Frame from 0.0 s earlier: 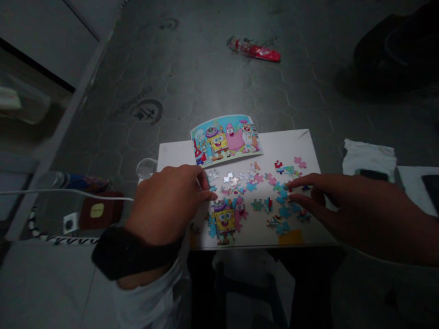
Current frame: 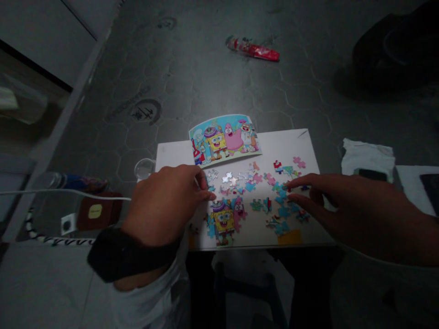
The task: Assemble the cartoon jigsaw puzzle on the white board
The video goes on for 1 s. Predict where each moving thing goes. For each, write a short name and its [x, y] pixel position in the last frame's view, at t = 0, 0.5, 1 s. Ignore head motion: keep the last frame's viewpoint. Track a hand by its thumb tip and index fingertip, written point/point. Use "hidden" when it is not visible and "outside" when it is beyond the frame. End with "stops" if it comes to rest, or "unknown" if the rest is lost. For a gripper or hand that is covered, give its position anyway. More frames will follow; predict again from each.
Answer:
left hand: [207, 194]/[199, 194] [214, 201]/[202, 201] [210, 201]/[200, 201]
right hand: [294, 193]/[290, 190] [281, 203]/[284, 202] [276, 206]/[278, 206]

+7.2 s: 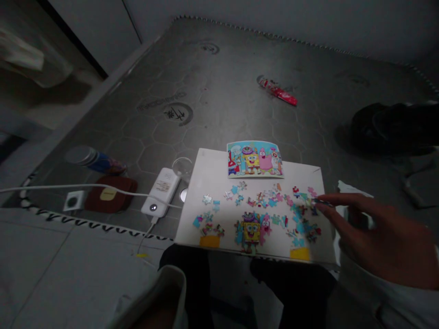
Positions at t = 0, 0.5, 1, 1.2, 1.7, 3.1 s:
small blue jigsaw piece: [315, 200] [329, 211] [317, 219] [302, 221] [281, 216] hidden
right hand: [320, 206]/[320, 198] [349, 224]/[336, 209] [344, 225]/[338, 228] [316, 221]/[338, 244] [287, 217]/[312, 243] [254, 228]/[256, 234]

